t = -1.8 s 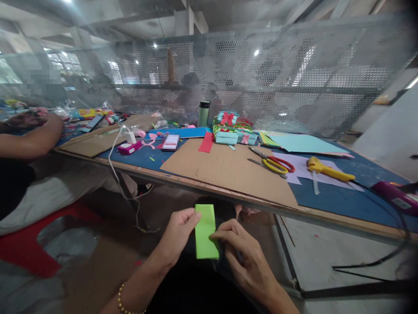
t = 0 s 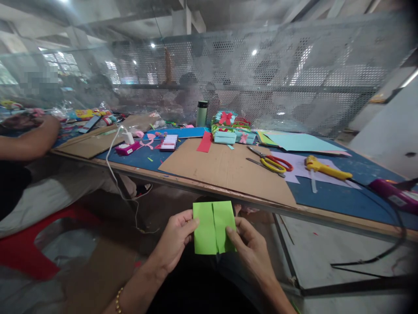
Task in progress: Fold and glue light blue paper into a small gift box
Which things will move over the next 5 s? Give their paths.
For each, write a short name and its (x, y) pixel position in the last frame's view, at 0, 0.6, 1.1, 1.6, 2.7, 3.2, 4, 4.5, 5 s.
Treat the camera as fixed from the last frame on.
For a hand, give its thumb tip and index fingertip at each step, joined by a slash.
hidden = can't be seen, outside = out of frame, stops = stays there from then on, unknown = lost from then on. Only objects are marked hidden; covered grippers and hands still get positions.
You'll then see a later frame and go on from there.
lime green paper sheet: (214, 228) (216, 227) (215, 230) (215, 238) (215, 242) (214, 242) (215, 244) (211, 227) (209, 226)
left hand: (206, 218)/(211, 216) (211, 223)/(214, 220) (209, 223)/(212, 226) (209, 228)/(211, 230) (206, 230)/(211, 229) (206, 230)/(210, 229) (206, 228)/(210, 228) (204, 219)/(201, 230) unknown
right hand: (226, 226)/(224, 226) (228, 226)/(225, 227) (228, 227)/(228, 213) (225, 233)/(218, 223) (224, 236)/(220, 229) (224, 237)/(219, 230) (222, 240)/(219, 233) (229, 229)/(230, 214) (224, 237)/(229, 212)

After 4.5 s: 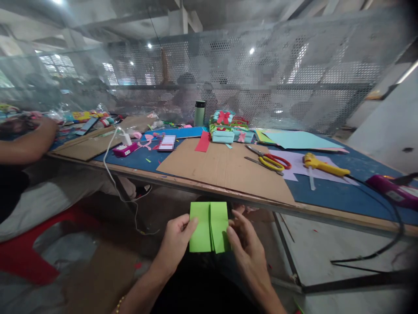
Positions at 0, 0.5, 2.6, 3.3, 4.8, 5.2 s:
lime green paper sheet: (210, 227) (208, 226) (226, 161) (224, 159) (224, 162) (227, 164)
right hand: (228, 229)/(228, 213) (223, 236)/(228, 211) (246, 162)/(243, 157) (246, 164)/(242, 159) (248, 161)/(249, 150) (247, 162)/(241, 164)

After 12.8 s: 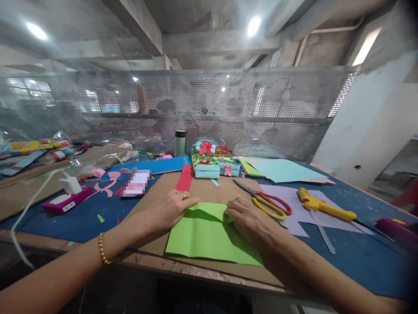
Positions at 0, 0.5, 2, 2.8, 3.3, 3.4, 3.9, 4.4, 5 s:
lime green paper sheet: (209, 234) (212, 230) (207, 226) (208, 228) (207, 227) (207, 227) (209, 228) (209, 228) (212, 226)
left hand: (186, 207)/(199, 203) (191, 201)/(192, 204) (189, 191)/(190, 192) (186, 195)/(189, 195) (185, 197)/(188, 199) (186, 198)/(191, 197) (186, 200)/(194, 201) (209, 200)/(197, 199) (211, 202)/(197, 195)

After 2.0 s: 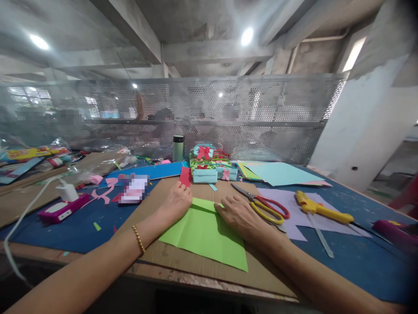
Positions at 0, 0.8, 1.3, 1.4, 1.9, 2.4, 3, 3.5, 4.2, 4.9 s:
left hand: (187, 196)/(188, 197) (184, 200)/(187, 200) (183, 203)/(186, 204) (184, 203)/(189, 202) (184, 206)/(192, 206) (207, 205)/(195, 204) (209, 207)/(195, 201) (208, 207)/(194, 200) (197, 207)/(199, 212) (196, 229)/(201, 221)
right hand: (224, 213)/(221, 213) (226, 215)/(220, 214) (224, 216)/(222, 216) (224, 216)/(222, 216) (224, 217)/(221, 217) (226, 218)/(220, 217) (228, 209)/(216, 203) (219, 228)/(221, 206) (222, 239)/(220, 217) (210, 272)/(204, 253)

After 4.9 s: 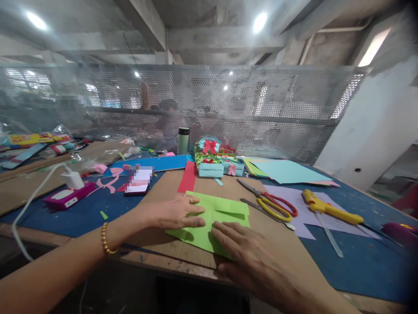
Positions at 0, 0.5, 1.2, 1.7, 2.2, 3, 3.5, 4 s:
lime green paper sheet: (210, 222) (214, 212) (211, 209) (212, 210) (211, 211) (213, 211) (215, 212) (217, 213)
left hand: (204, 224)/(208, 215) (194, 250)/(204, 212) (195, 203)/(189, 201) (194, 199)/(189, 203) (193, 205)/(191, 204) (194, 208)/(201, 200) (195, 209)/(204, 205) (202, 208)/(216, 208)
right hand: (219, 266)/(213, 247) (233, 229)/(228, 237) (230, 209)/(231, 213) (231, 209)/(230, 212) (229, 211)/(231, 214) (229, 212)/(230, 213) (229, 213)/(221, 208) unknown

